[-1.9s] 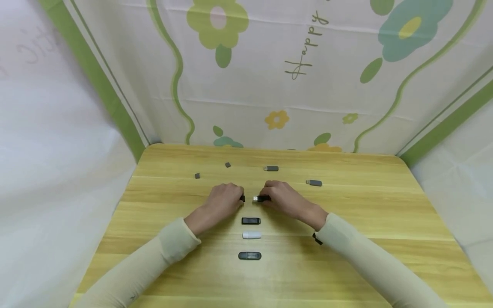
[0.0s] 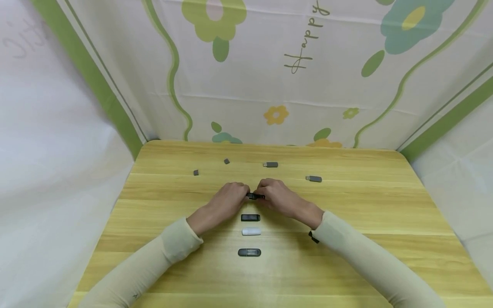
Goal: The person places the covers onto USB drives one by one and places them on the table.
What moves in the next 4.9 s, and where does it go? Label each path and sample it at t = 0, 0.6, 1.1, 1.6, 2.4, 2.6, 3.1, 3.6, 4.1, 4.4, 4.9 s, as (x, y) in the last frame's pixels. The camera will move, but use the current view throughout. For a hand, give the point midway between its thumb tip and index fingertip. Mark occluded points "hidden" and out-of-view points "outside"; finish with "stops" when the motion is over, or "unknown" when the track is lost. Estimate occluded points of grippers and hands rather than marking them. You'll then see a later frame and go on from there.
left hand: (248, 198) (247, 196) (244, 195) (241, 201) (239, 204) (237, 201) (218, 190) (194, 177) (188, 176) (192, 180) (195, 177)
right hand: (256, 201) (254, 199) (252, 197) (249, 203) (251, 204) (253, 202) (283, 191) (311, 180) stops

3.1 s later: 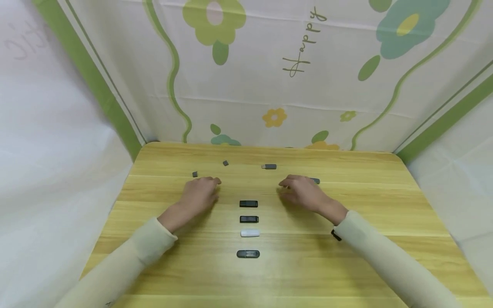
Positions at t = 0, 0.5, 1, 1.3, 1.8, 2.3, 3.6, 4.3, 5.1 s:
gray USB drive: (316, 181) (312, 181) (313, 180) (313, 179) (313, 180) (313, 181) (288, 172) (263, 173) (253, 175)
gray USB cap: (195, 174) (195, 174) (195, 174) (195, 174) (195, 174) (193, 172) (217, 171) (232, 174) (241, 175)
left hand: (217, 191) (193, 179) (187, 178) (191, 182) (194, 179) (192, 176) (217, 175) (233, 177) (242, 178)
right hand: (281, 192) (309, 182) (312, 183) (312, 182) (312, 182) (312, 183) (285, 176) (260, 178) (249, 179)

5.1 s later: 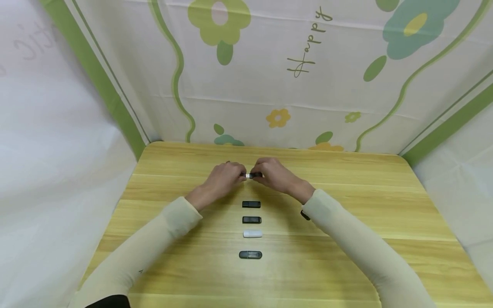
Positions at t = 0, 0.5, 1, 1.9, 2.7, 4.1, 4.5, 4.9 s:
gray USB drive: (256, 175) (255, 176) (255, 176) (255, 177) (255, 179) (254, 187) stops
gray USB cap: (244, 175) (245, 176) (246, 176) (248, 178) (248, 180) (247, 187) stops
left hand: (245, 178) (246, 178) (248, 179) (249, 180) (248, 181) (245, 191) (236, 171) (227, 163)
right hand: (252, 179) (251, 180) (251, 180) (251, 180) (250, 182) (250, 190) (262, 173) (271, 167)

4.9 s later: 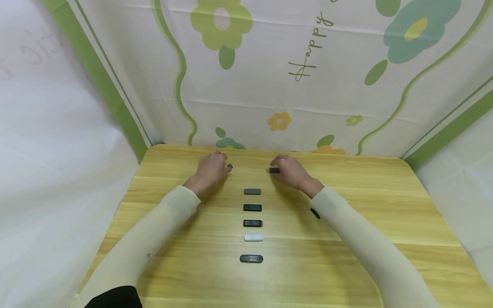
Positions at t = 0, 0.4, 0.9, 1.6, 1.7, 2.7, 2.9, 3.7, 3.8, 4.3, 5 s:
gray USB drive: (273, 170) (274, 170) (274, 170) (273, 172) (273, 172) (266, 171) (264, 170) (259, 171) stops
gray USB cap: (230, 166) (230, 166) (230, 166) (230, 168) (231, 168) (241, 170) (244, 170) (249, 171) stops
left hand: (228, 166) (228, 170) (230, 167) (231, 170) (231, 170) (241, 172) (244, 172) (248, 172) (249, 173) stops
right hand: (272, 170) (274, 171) (272, 172) (272, 173) (272, 173) (265, 173) (262, 173) (257, 174) stops

